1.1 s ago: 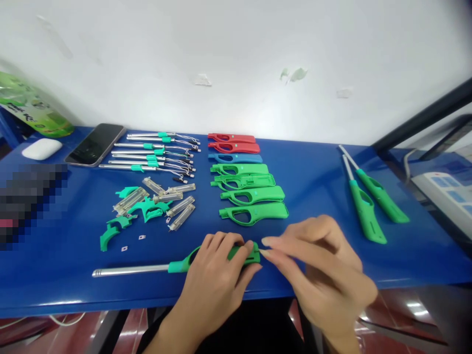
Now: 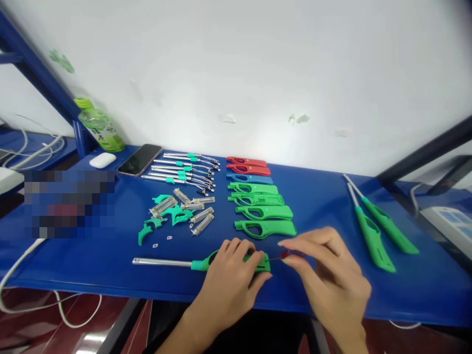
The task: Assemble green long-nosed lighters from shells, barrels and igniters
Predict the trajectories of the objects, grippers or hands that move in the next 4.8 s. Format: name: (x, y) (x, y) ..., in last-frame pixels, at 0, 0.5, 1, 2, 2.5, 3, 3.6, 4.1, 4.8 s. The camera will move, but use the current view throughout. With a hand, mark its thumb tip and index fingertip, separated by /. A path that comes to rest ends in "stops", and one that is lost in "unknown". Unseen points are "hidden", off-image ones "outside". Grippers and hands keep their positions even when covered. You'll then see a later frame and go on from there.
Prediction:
red and clear handled screwdriver: (285, 256) (284, 255) (276, 250) (279, 250) (282, 250) (280, 252) (283, 249) (303, 245) (325, 240)
left hand: (266, 270)/(264, 260) (262, 266)/(264, 257) (260, 265)/(263, 256) (262, 266)/(263, 255) (261, 264)/(262, 255) (261, 264)/(263, 253) (260, 263)/(261, 253) (255, 261)/(260, 251) (255, 266)/(265, 255)
right hand: (290, 252)/(285, 246) (298, 254)/(280, 244) (291, 255)/(279, 248) (292, 256)/(287, 248) (293, 258)/(292, 250) (296, 257)/(289, 247) (292, 256)/(296, 247) (277, 255)/(273, 253) (336, 257)/(332, 250)

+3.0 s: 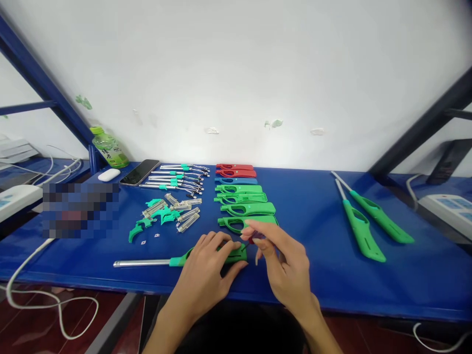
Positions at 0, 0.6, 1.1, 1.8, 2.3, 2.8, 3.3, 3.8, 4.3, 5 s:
assembled green long-nosed lighter: (183, 260) (182, 258) (181, 260) (183, 259) (187, 265) (269, 226) (333, 206) (345, 212) (345, 215) (335, 213)
red and clear handled screwdriver: (251, 239) (251, 235) (277, 234) (306, 234) (300, 240) stops
green shell cover half: (242, 223) (242, 223) (242, 223) (242, 223) (242, 223) (242, 223) (242, 223) (248, 221) (247, 220) (239, 257)
left hand: (241, 257)/(242, 247) (239, 257)/(241, 247) (235, 255)/(239, 245) (233, 259)/(243, 247) (240, 270)/(252, 260) (262, 276)/(290, 284) (221, 217)/(228, 214) (219, 217)/(224, 216) (217, 214)/(222, 215) (204, 249)/(210, 244)
right hand: (259, 239)/(244, 224) (255, 237)/(246, 221) (238, 235)/(228, 228) (311, 245)/(309, 240) (312, 256)/(301, 246) unknown

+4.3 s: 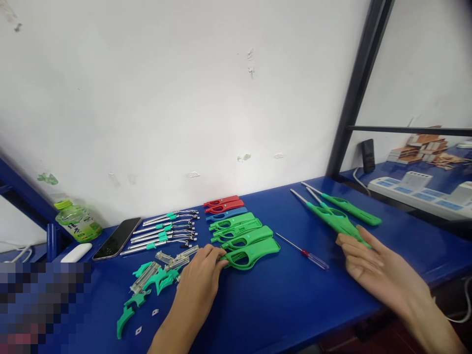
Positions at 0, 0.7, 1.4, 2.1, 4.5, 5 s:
green shell cover half: (252, 253) (258, 300) (319, 231) (314, 240) stops
green shell base half: hidden (252, 256) (252, 256) (252, 257) (253, 298) (256, 300)
metal barrel with teal collar and wired igniter: (156, 245) (156, 245) (153, 247) (156, 244) (217, 319) (219, 323)
left hand: (220, 258)/(226, 258) (219, 307)/(224, 297) (161, 248)/(160, 240) (156, 249)/(155, 239) unknown
right hand: (352, 233)/(367, 242) (340, 257)/(346, 266) (324, 243)/(325, 229) (276, 262)/(267, 250) (275, 291)/(264, 296) (279, 298)/(268, 298)

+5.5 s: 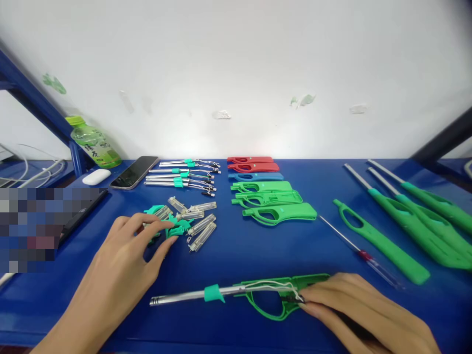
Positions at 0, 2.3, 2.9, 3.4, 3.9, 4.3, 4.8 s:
green shell base half: (286, 293) (292, 290) (293, 289) (295, 287) (292, 290) stops
metal barrel with teal collar and wired igniter: (225, 292) (225, 286) (226, 284) (225, 285) (229, 283) (226, 285) (226, 286)
teal plastic trigger: (177, 228) hidden hidden (282, 297) (282, 293) (281, 290) (280, 289)
right hand: (312, 308)/(304, 299) (321, 298)/(308, 308) (312, 296)/(300, 292) (289, 296)/(276, 282) (286, 299)/(279, 284) (285, 295)/(281, 279) (284, 292)/(281, 281)

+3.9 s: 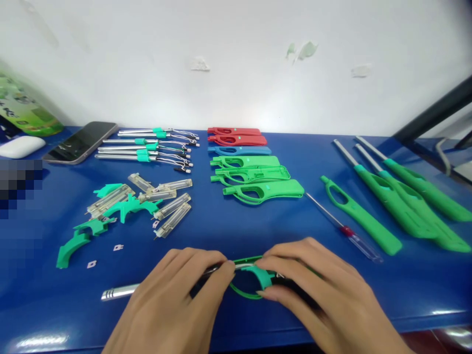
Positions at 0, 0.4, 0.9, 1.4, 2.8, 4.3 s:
metal barrel with teal collar and wired igniter: (199, 274) (197, 276) (197, 277) (193, 277) stops
left hand: (202, 282)/(232, 274) (208, 281)/(232, 264) (211, 282)/(233, 265) (217, 281)/(247, 266) (231, 282)/(255, 272) (220, 280)/(239, 271)
right hand: (264, 286)/(257, 270) (264, 282)/(260, 264) (263, 279)/(261, 266) (293, 278)/(287, 268) (295, 289)/(276, 281) (294, 288)/(278, 283)

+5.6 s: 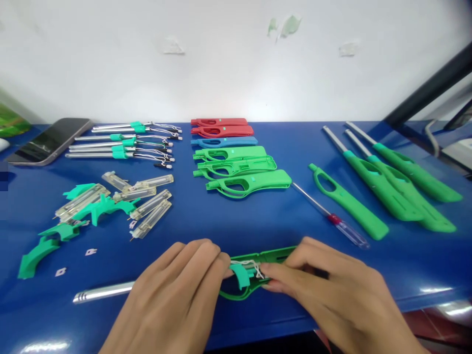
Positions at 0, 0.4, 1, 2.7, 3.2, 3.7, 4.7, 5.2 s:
green shell base half: (256, 269) (257, 269) (259, 273) (265, 275) (265, 277) (263, 282) stops
teal plastic trigger: (241, 274) (243, 275) (245, 278) (251, 281) (253, 281) (247, 284) stops
left hand: (219, 275)/(233, 269) (210, 294)/(229, 272) (219, 275)/(229, 272) (218, 310)/(242, 295) (216, 302)/(244, 282) (170, 292)/(211, 279) (169, 285)/(213, 277) (188, 288)/(241, 267)
right hand: (272, 280)/(259, 282) (270, 279)/(257, 273) (273, 275)/(262, 282) (269, 281)/(262, 258) (268, 281)/(260, 265) (262, 289)/(270, 273) (274, 269)/(269, 274) (272, 264)/(269, 273)

